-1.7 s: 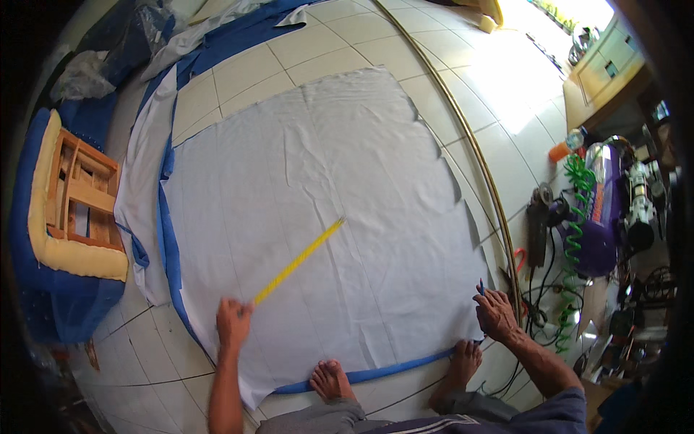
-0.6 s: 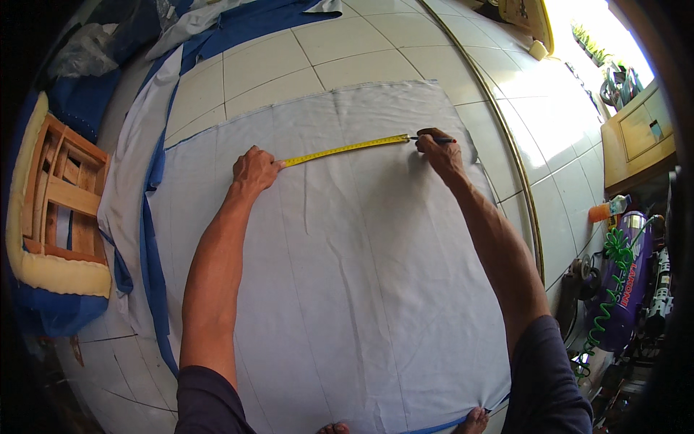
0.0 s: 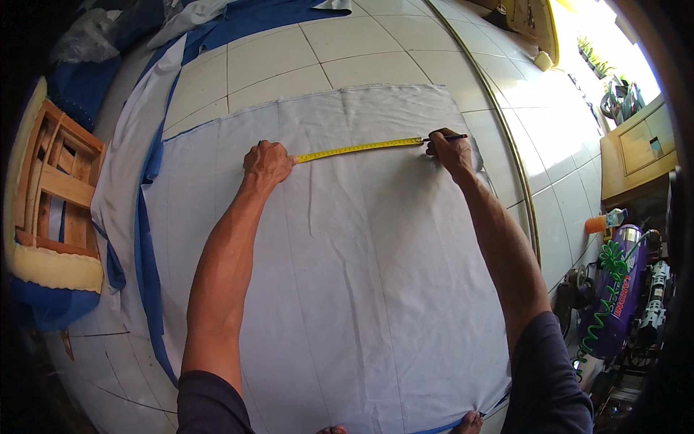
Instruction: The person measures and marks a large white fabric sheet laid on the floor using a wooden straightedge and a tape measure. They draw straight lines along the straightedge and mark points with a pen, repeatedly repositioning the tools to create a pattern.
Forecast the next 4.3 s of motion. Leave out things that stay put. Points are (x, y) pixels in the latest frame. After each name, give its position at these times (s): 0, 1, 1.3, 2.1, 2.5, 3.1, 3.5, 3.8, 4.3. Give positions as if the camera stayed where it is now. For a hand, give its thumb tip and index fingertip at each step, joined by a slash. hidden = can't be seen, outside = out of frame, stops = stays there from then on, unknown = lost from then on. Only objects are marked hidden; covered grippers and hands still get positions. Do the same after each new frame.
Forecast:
long wooden straightedge: (510, 141) (516, 182) (495, 220) (436, 278) (439, 289) (439, 309) (443, 310) (439, 301) (444, 292)
teal and pink tape measure: (281, 162) (241, 339) (238, 380) stops
blue marking pencil: (448, 138) (514, 330) (470, 358) (438, 425) (433, 433) outside outside outside outside
left hand: (294, 159)/(279, 161) (275, 351)/(256, 334) (280, 306)/(254, 286) (361, 337)/(359, 313) (428, 259)/(423, 228) (417, 250)/(412, 221) (417, 248)/(411, 217) (417, 253)/(412, 222) (420, 255)/(414, 224)
right hand: (433, 132)/(428, 140) (510, 319)/(516, 321) (463, 349)/(471, 348) (425, 425)/(437, 419) outside/(431, 428) outside/(432, 433) outside/(431, 433) outside/(431, 433) outside/(437, 432)

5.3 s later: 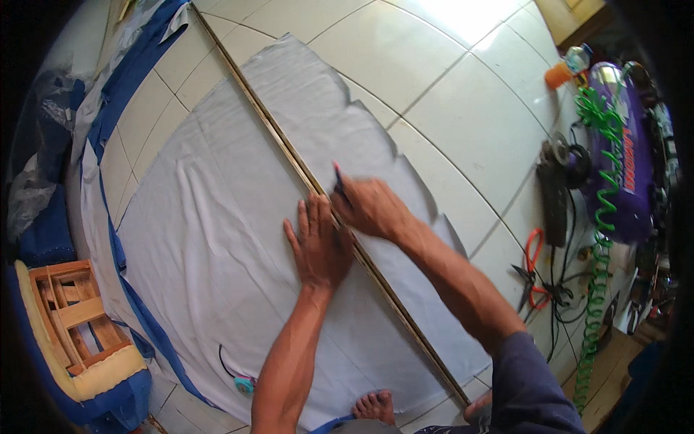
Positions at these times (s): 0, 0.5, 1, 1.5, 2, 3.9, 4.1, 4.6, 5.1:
white fabric sheet with blue underside: (287, 239) (287, 239) (287, 239) (287, 239) (340, 180) (311, 218) (312, 203) (306, 208) (304, 190)
long wooden straightedge: (320, 196) (300, 185) (281, 174) (382, 155) (551, 173) (552, 166) (552, 166) (552, 166) (543, 161)
blue marking pencil: (340, 182) (242, 64) (432, 286) (455, 289) (519, 260) (460, 246) (440, 195) (513, 251) (501, 301)
right hand: (337, 197)/(345, 190) (237, 64)/(247, 68) (423, 291)/(434, 287) (451, 298)/(463, 294) (510, 270)/(527, 258) (472, 245)/(460, 221) (456, 204)/(438, 170) (517, 255)/(519, 232) (494, 303)/(509, 294)

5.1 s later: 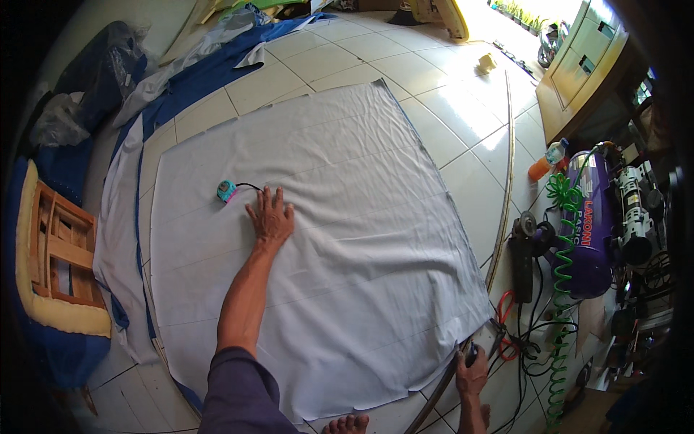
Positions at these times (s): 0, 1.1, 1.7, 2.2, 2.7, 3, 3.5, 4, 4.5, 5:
long wooden straightedge: (504, 222) (504, 272) (361, 251) (351, 233) (354, 230) (373, 270) (379, 270) (352, 228) (328, 155) (322, 146)
blue marking pencil: (471, 352) (483, 324) (384, 374) (382, 375) (381, 370) (401, 417) (410, 419) (386, 237) (322, 102) (323, 109)
left hand: (296, 210)/(284, 190) (441, 366)/(449, 346) (338, 251)/(328, 231) (349, 239)/(337, 214) (351, 241)/(337, 215) (346, 238)/(333, 212) (350, 238)/(335, 212) (357, 246)/(342, 219) (362, 258)/(351, 231) (366, 261)/(354, 234)
right hand: (464, 352)/(478, 346) (467, 326)/(481, 315) (383, 372)/(392, 354) (382, 373)/(393, 356) (381, 371)/(393, 353) (395, 421)/(408, 409) (408, 421)/(418, 413) (386, 243)/(386, 235) (323, 102)/(322, 105) (324, 106)/(331, 113)

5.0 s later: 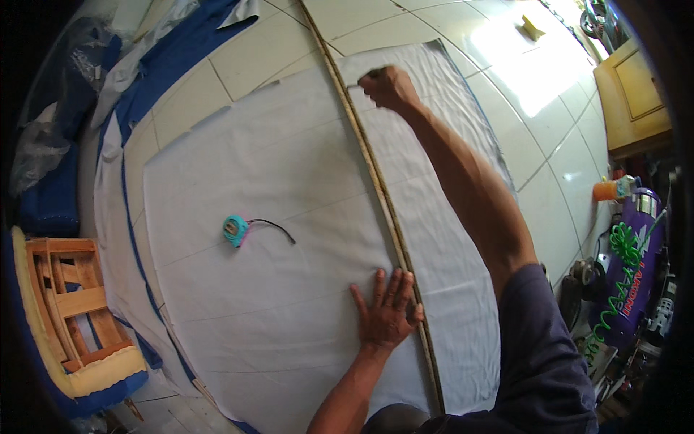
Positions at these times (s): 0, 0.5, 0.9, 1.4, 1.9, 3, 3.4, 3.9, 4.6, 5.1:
white fabric sheet with blue underside: (331, 228) (331, 228) (331, 228) (366, 208) (354, 233) stops
long wooden straightedge: (384, 195) (396, 268) (404, 278) (386, 278) (367, 279) (387, 329) (391, 334) (367, 272) (355, 218) (375, 285)
blue marking pencil: (359, 85) (452, 417) (450, 399) (427, 409) (426, 410) (432, 419) (441, 428) (405, 319) (300, 81) (429, 387)
left hand: (421, 305)/(409, 274) (407, 292)/(394, 260) (435, 284)/(427, 253) (503, 247)/(493, 214) (349, 308)/(331, 286) (358, 261)/(340, 234) (362, 262)/(345, 237) (370, 278)/(352, 251) (383, 294)/(370, 266) (372, 281)/(358, 254)
right hand: (362, 82)/(370, 90) (454, 431)/(454, 421) (430, 423)/(440, 414) (421, 430)/(428, 425) (422, 427)/(425, 422) outside/(433, 432) outside (406, 330)/(407, 316) (303, 84)/(307, 86) (439, 403)/(436, 392)

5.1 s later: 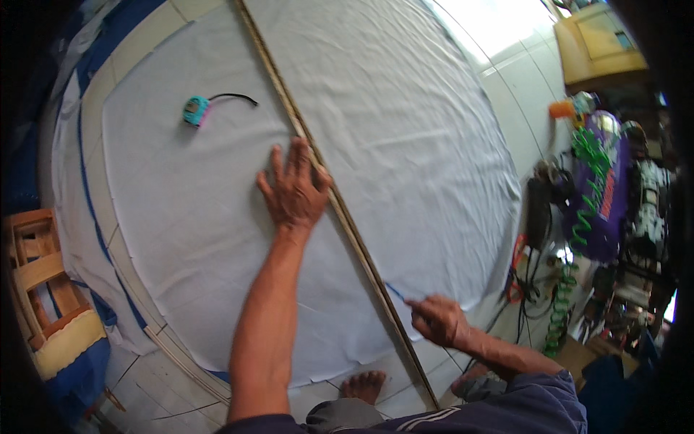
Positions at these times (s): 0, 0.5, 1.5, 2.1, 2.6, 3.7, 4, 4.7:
long wooden straightedge: (322, 174) (332, 188) (282, 235) (308, 214) (319, 242) (306, 209) (308, 212) (270, 141)
blue marking pencil: (399, 295) (406, 322) (415, 346) (413, 325) (418, 337) (424, 335) (436, 330) (218, 26)
left hand: (318, 169)/(302, 141) (349, 217)/(334, 189) (303, 187)/(281, 160) (302, 173)/(279, 148) (284, 174)/(263, 152) (289, 183)/(272, 158) (290, 183)/(273, 156) (309, 203)/(294, 174)
right hand: (414, 316)/(408, 300) (401, 352)/(407, 335) (407, 369)/(409, 360) (401, 350)/(405, 340) (400, 363)/(410, 355) (414, 357)/(420, 350) (418, 356)/(424, 348) (224, 24)/(224, 30)

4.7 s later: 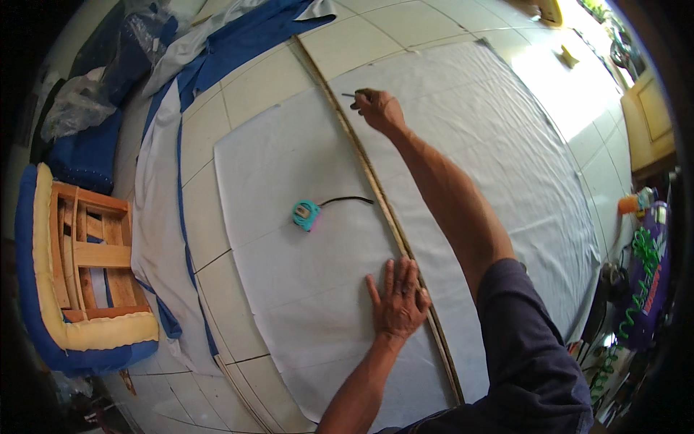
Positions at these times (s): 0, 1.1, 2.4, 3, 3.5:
long wooden straightedge: (395, 228) (408, 280) (356, 329) (358, 327) (368, 349)
blue marking pencil: (351, 95) (476, 420) (411, 409) (414, 409) (423, 425)
left hand: (420, 290)/(413, 263) (390, 246)/(380, 226) (350, 304)/(336, 280) (351, 302)/(339, 278) (348, 298)/(336, 276)
right hand: (358, 96)/(356, 101) outside (399, 431)/(406, 421) (400, 433)/(408, 421) outside

